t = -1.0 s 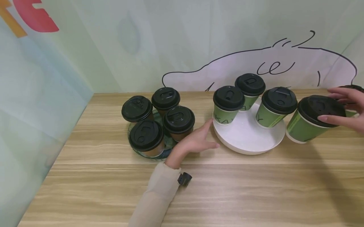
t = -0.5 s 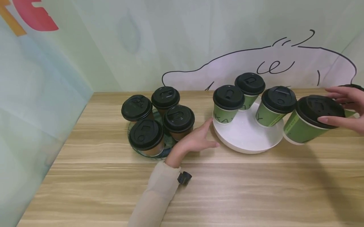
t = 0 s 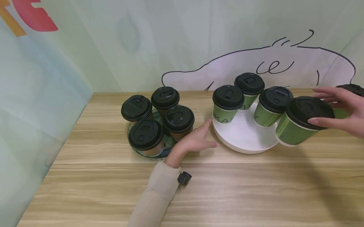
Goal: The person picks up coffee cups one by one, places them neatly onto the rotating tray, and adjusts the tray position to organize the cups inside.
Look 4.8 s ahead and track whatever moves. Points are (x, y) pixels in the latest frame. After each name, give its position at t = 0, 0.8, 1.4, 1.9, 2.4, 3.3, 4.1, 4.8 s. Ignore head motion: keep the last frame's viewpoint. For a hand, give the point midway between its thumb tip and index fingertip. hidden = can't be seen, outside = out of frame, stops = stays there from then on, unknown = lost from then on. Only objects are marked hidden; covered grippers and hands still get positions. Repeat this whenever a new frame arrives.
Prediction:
green paper cup with black lid: (303, 121) (282, 123) (265, 122) (254, 123) (248, 125) (245, 125) (244, 126) (238, 124)
right hand: (302, 103) (281, 109) (264, 111) (252, 113) (245, 117) (241, 118) (244, 116) (276, 97)

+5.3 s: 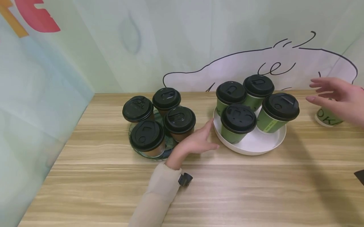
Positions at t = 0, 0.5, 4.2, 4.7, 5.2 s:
green paper cup with black lid: (237, 124) (235, 121) (231, 117) stops
green OK cup with black lid: (334, 112) (334, 112) hidden hidden (318, 139)
green paper cup with black lid: (230, 98) (231, 95) (235, 91) stops
green paper cup with black lid: (257, 92) (260, 93) (265, 94) stops
right hand: (300, 87) (316, 85) unknown

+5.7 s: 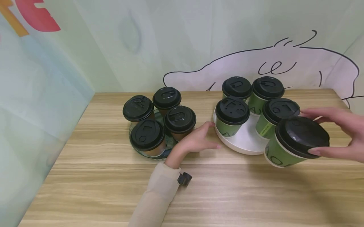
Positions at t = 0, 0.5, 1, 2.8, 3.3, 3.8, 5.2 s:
green OK cup with black lid: (295, 142) (274, 135) (265, 132) (260, 133) stops
green paper cup with black lid: (276, 117) (276, 117) (276, 117) (283, 111) stops
right hand: (298, 132) (273, 132) (263, 130) (257, 133) (259, 131) (257, 130) (269, 115)

